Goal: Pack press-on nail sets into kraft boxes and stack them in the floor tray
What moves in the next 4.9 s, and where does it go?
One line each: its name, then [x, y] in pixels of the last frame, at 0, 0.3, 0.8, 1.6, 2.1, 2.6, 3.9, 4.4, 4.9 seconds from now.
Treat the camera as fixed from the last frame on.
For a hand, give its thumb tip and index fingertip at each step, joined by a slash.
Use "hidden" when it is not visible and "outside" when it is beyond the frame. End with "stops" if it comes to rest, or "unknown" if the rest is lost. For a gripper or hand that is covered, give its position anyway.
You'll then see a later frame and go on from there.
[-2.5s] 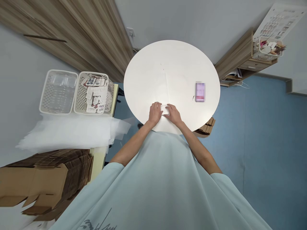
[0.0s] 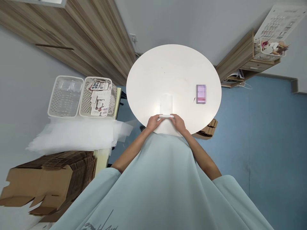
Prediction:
white foam-wrapped nail set: [166, 116] [166, 112] [167, 110] [166, 115] [168, 113] [161, 117] [151, 119] stops
left hand: [164, 118]/[163, 117] [164, 114]/[161, 118] [164, 112]/[168, 106] [164, 117]/[163, 118] [164, 115]/[162, 116] [160, 118]/[156, 115] [79, 156]/[81, 150] [74, 182]/[71, 177] [67, 181]/[75, 177]
right hand: [170, 117]/[169, 115] [170, 112]/[170, 116] [168, 114]/[167, 107] [170, 116]/[171, 115] [172, 113]/[172, 107] [163, 121]/[164, 120] [114, 144]/[115, 140] [73, 169]/[75, 164] [70, 184]/[69, 182]

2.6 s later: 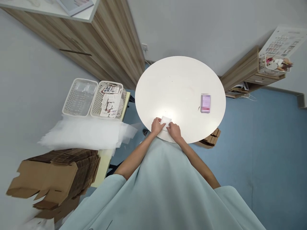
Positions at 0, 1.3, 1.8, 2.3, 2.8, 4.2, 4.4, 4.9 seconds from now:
white foam-wrapped nail set: [166, 123] [156, 123] stops
kraft cardboard mailer box: [46, 180] [46, 180] [46, 180] [45, 182] [46, 182] [176, 110] [180, 112] [180, 112]
left hand: [164, 123]/[161, 120] [88, 154]/[89, 149] [78, 179]/[76, 174] [72, 178]/[80, 174] outside/[8, 198] [177, 125]/[185, 122] [179, 126]/[186, 124] [171, 129]/[174, 121]
right hand: [168, 127]/[168, 126] [120, 145]/[121, 141] [80, 166]/[82, 162] [75, 181]/[74, 178] [79, 178]/[85, 175] [191, 119]/[190, 123] [193, 121]/[193, 125] [190, 115]/[194, 109]

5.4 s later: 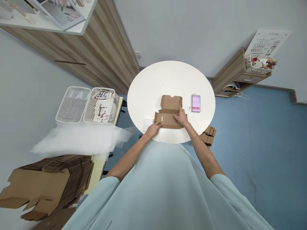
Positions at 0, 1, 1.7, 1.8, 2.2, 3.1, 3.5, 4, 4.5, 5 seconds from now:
left hand: [159, 127]/[163, 126] [160, 120]/[162, 119] [164, 120]/[161, 120] [163, 120]/[161, 119] [161, 121]/[160, 123] [161, 121]/[161, 123] [161, 121]/[161, 123] [162, 122]/[162, 124] [150, 128]/[143, 125] [152, 127]/[149, 124]
right hand: [174, 116]/[179, 104] [172, 125]/[176, 113] [172, 126]/[176, 114] [172, 126]/[177, 114] [173, 126]/[177, 114] [179, 120]/[179, 124] [178, 123]/[177, 122] [180, 124]/[179, 125] [181, 127]/[182, 130] [178, 125]/[178, 126]

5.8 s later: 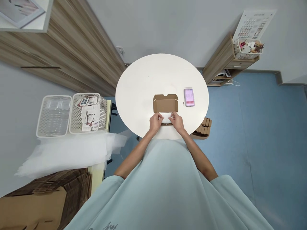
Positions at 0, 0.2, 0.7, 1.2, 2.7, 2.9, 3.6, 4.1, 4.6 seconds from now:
kraft cardboard mailer box: [166, 110] [166, 110] [166, 110] [166, 111] [167, 120] [167, 121] [167, 120] [167, 123] [169, 130]
left hand: [162, 118]/[162, 118] [163, 120]/[164, 119] [162, 123]/[166, 119] [157, 106]/[151, 97] [157, 127]/[159, 121] [158, 130]/[160, 124] [157, 129]/[158, 124] [158, 128]/[157, 124] [159, 131]/[158, 128]
right hand: [170, 118]/[170, 117] [170, 119]/[169, 117] [169, 121]/[168, 120] [176, 105]/[182, 99] [177, 128]/[176, 122] [176, 130]/[175, 125] [176, 130]/[174, 126] [176, 128]/[175, 125] [179, 130]/[178, 125]

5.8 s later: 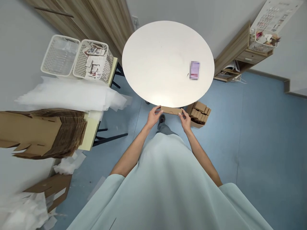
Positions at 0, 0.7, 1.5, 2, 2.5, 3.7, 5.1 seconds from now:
kraft cardboard mailer box: [171, 111] [198, 126] [209, 114] [198, 112] [197, 112] [226, 102] hidden
left hand: [163, 110]/[162, 107] [191, 123]/[190, 121] [202, 116]/[201, 113] [193, 113]/[192, 112] [191, 113]/[190, 112] [213, 104]/[212, 99] [88, 86]/[91, 79]
right hand: [180, 113]/[181, 109] [207, 131]/[205, 129] [214, 119]/[213, 118] [201, 116]/[201, 115] [200, 116]/[199, 116] [225, 105]/[220, 104] [120, 73]/[122, 76]

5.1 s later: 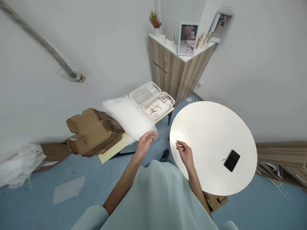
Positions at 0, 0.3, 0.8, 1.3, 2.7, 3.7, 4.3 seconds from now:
white press-on nail card: hidden hidden [150, 109] hidden [207, 151] [216, 157] [209, 152]
left hand: [151, 140]/[156, 133] [149, 129]/[154, 123] [152, 114]/[155, 111] unknown
right hand: [177, 144]/[175, 142] [175, 136]/[173, 136] [171, 127]/[172, 129] [169, 130]/[171, 132] [218, 152]/[212, 154] [234, 158]/[234, 155] [229, 154]/[224, 154]

